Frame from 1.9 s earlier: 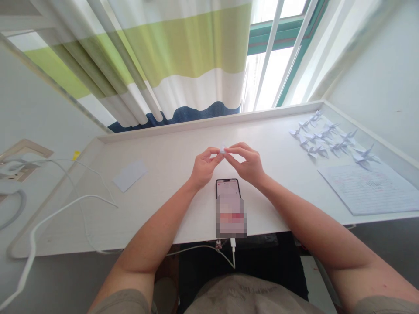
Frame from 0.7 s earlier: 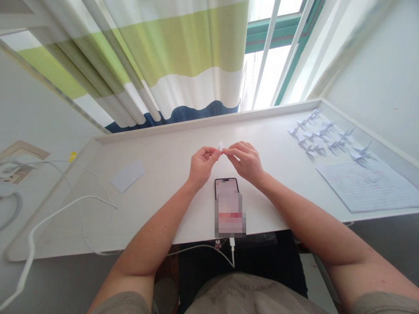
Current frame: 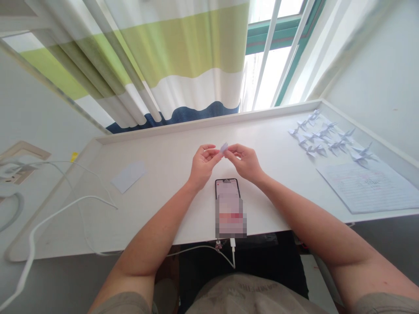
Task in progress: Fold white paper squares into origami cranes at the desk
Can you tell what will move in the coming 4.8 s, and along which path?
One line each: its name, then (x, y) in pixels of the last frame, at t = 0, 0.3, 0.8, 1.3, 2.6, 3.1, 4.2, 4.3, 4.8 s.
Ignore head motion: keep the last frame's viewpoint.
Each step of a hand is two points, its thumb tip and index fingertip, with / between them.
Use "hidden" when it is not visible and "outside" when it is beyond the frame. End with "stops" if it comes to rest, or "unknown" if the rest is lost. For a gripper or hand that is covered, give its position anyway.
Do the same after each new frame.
left hand: (224, 154)/(214, 148) (222, 151)/(213, 153) (226, 156)/(222, 154) (222, 153)/(221, 152) (224, 152)/(218, 150) (228, 156)/(224, 162) (222, 152)/(222, 156) (225, 153)/(223, 158) (229, 160)/(226, 160)
right hand: (223, 151)/(223, 154) (221, 155)/(221, 156) (223, 153)/(224, 154) (223, 154)/(223, 154) (222, 153)/(227, 150) (226, 151)/(221, 147) (228, 153)/(225, 148) (225, 156)/(223, 144) (230, 151)/(227, 150)

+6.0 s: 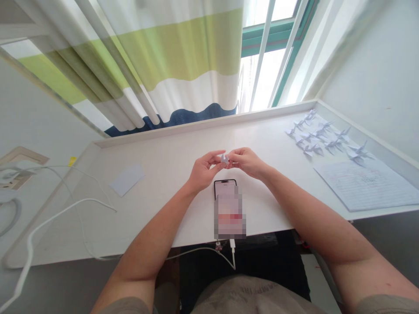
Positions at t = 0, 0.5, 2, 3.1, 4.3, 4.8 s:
left hand: (229, 165)/(226, 154) (223, 156)/(222, 156) (219, 154)/(216, 155) (215, 150)/(215, 155) (217, 161)/(216, 160) (216, 155)/(216, 159)
right hand: (222, 158)/(228, 163) (222, 158)/(220, 154) (218, 159)/(222, 163) (218, 161)/(222, 164) (220, 165)/(226, 168) (217, 162)/(222, 167)

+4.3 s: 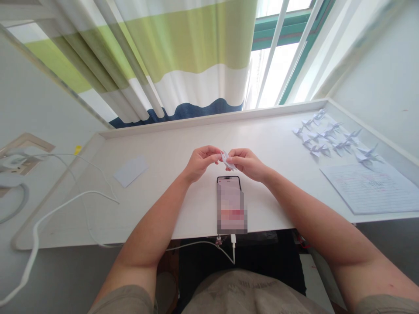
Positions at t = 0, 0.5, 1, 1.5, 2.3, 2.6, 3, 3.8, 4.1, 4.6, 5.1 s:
left hand: (222, 157)/(221, 156) (222, 151)/(221, 155) (229, 155)/(226, 158) (229, 162)/(227, 167) (232, 157)/(227, 160) (231, 156)/(226, 160) (230, 159)/(227, 163) (230, 162)/(226, 167) (229, 155)/(228, 160) (229, 152)/(228, 155) (230, 153)/(227, 153)
right hand: (225, 160)/(230, 163) (222, 158)/(227, 162) (225, 155)/(229, 158) (230, 155)/(231, 154) (228, 151)/(229, 155) (228, 149)/(230, 154) (228, 153)/(229, 155) (227, 158)/(232, 158) (228, 155)/(231, 156) (228, 153)/(228, 156) (225, 155)/(227, 153)

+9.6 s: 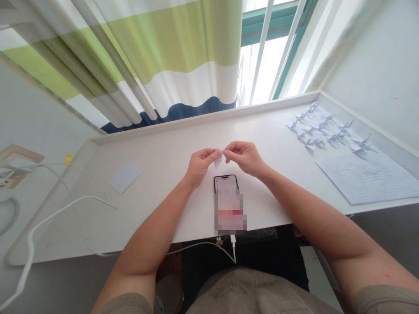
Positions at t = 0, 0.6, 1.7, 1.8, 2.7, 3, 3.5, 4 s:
left hand: (223, 151)/(221, 154) (225, 151)/(222, 154) (221, 151)/(218, 153) (221, 152)/(217, 150) (215, 161)/(216, 153) (216, 154)/(217, 157) stops

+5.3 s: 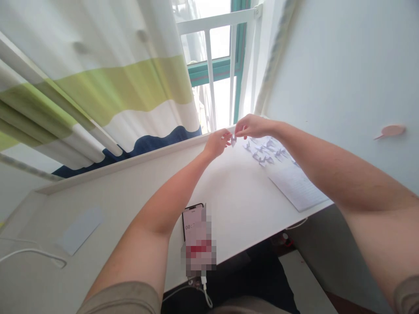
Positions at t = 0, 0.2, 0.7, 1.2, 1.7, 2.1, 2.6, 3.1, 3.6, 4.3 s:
white origami crane: (233, 140) (238, 137) (243, 139) stops
white paper square: (81, 230) (81, 230) (81, 230) (81, 230) (81, 230) (72, 240) (74, 241) (106, 210) (185, 176) (186, 177)
left hand: (230, 135)/(232, 139) (234, 134)/(235, 139) (242, 135)/(243, 138) (173, 160)/(176, 159) (80, 246)/(81, 234) (86, 250)/(90, 246) (71, 250)/(82, 243) (89, 212)/(93, 210) (183, 175)/(184, 174) (182, 178)/(185, 175)
right hand: (235, 140)/(237, 137) (237, 140)/(238, 135) (244, 139)/(243, 137) (201, 148)/(203, 150) (107, 231)/(96, 226) (91, 243)/(92, 242) (81, 239)/(82, 239) (95, 203)/(98, 204) (188, 171)/(198, 169) (189, 175)/(188, 170)

